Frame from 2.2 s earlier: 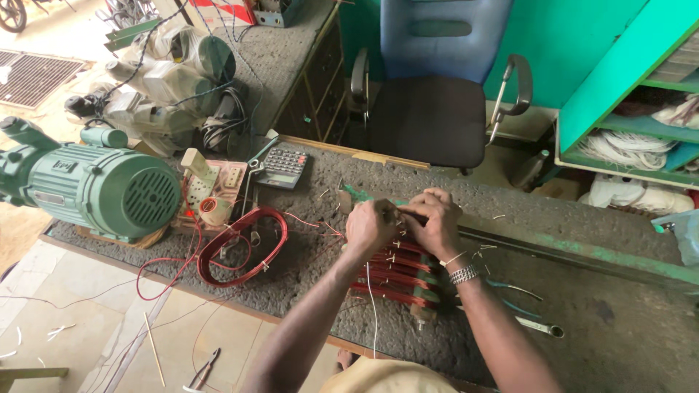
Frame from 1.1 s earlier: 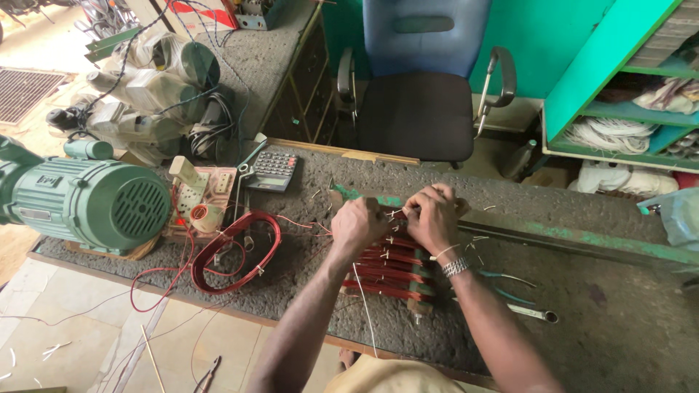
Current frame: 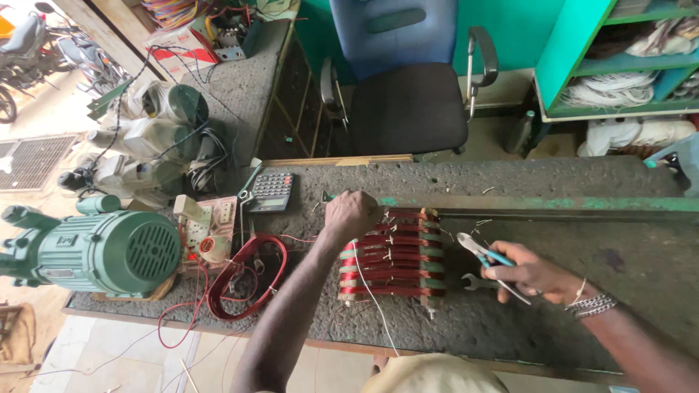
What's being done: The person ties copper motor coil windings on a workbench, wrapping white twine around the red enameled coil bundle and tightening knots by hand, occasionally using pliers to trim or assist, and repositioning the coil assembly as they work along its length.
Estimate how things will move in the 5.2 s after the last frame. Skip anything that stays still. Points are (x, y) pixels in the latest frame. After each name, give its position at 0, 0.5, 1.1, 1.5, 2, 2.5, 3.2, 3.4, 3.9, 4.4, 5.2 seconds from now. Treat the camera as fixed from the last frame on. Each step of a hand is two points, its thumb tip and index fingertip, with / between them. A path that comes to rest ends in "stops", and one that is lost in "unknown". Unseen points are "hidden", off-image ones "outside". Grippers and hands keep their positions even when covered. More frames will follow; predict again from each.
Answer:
teal-handled cutting pliers: (488, 260) (415, 205) (404, 210) (491, 248) (503, 258) stops
length of white twine: (365, 284) (363, 283) (363, 288) (364, 286) (394, 300) (396, 312) (397, 312) (398, 309) (397, 316) (390, 310) (380, 310)
left hand: (382, 208)/(371, 219) (372, 208)/(376, 208) (368, 207)/(373, 207) (361, 217)/(370, 202) (409, 243)/(412, 227) (411, 268)/(405, 249) (411, 267)/(408, 263) (401, 264)/(399, 259) (393, 271)/(389, 271) (395, 267)/(386, 270) (392, 280)/(399, 274)
right hand: (494, 271)/(494, 269) (444, 224)/(430, 209) (429, 215)/(428, 212) (505, 257)/(510, 251) (428, 247)/(431, 237) (416, 274)/(417, 259) (421, 266)/(428, 264) (430, 261)/(435, 261) (422, 281)/(420, 272) (402, 281)/(402, 277) (417, 281)/(405, 278)

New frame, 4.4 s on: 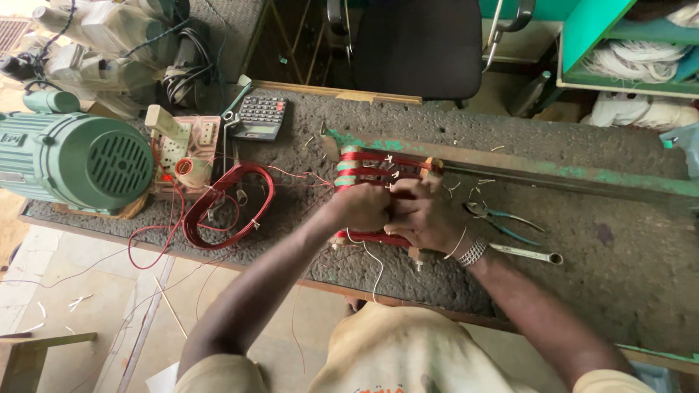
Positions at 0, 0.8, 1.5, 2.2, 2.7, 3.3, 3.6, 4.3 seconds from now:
length of white twine: (374, 257) (364, 256) (367, 276) (373, 287) (368, 280) (368, 270) stops
left hand: (384, 215)/(373, 217) (380, 228)/(387, 222) (382, 226)/(379, 225) (380, 224)/(375, 226) (383, 225)/(379, 223) (388, 219)/(387, 219) (379, 217)/(377, 219) (383, 222)/(380, 221)
right hand: (392, 230)/(393, 226) (407, 232)/(395, 227) (396, 237)/(400, 233) (387, 229)/(384, 218) (391, 222)/(395, 216) (398, 217)/(402, 216) (391, 219)/(393, 210) (387, 232)/(394, 218)

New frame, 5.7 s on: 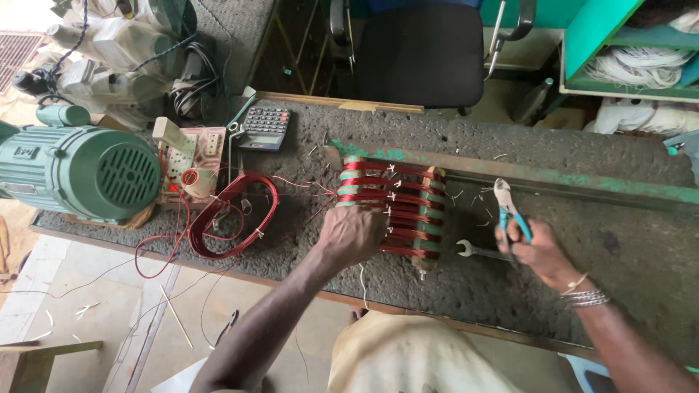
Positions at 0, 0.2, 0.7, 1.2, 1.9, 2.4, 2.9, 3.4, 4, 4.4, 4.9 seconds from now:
teal-handled cutting pliers: (510, 213) (454, 230) (415, 221) (414, 225) (505, 221) stops
length of white twine: (363, 274) (361, 272) (362, 277) (362, 277) (363, 275) (361, 290) (349, 274) (389, 245) (344, 272) (342, 290) (393, 247)
left hand: (382, 225)/(373, 229) (386, 221)/(375, 224) (380, 225)/(381, 221) (378, 226)/(381, 221) (389, 250)/(399, 204) (389, 243)/(387, 240) (391, 241)/(373, 242) (381, 256)/(382, 242) (377, 255)/(380, 254) (383, 252)/(377, 242) (392, 248)/(393, 247)
right hand: (508, 249)/(513, 241) (473, 246)/(452, 229) (453, 241)/(431, 219) (445, 240)/(431, 225) (454, 246)/(471, 209) (455, 236)/(461, 221) (401, 263)/(388, 261) (391, 232)/(398, 233) (399, 268)/(385, 259) (397, 260)/(401, 254) (397, 247)/(400, 244)

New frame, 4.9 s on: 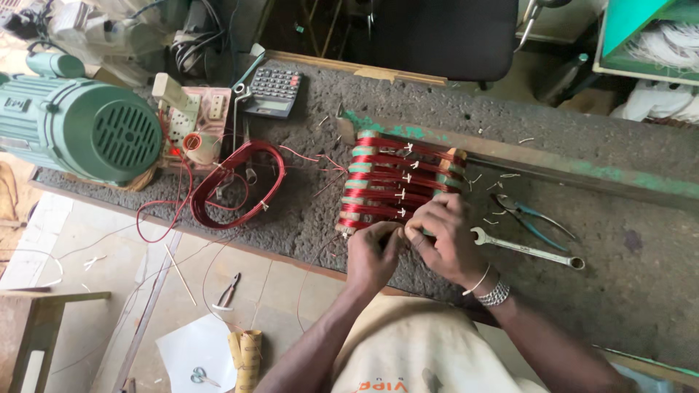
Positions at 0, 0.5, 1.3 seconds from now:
left hand: (401, 231)/(402, 229) (393, 234)/(391, 237) (391, 240)/(388, 242)

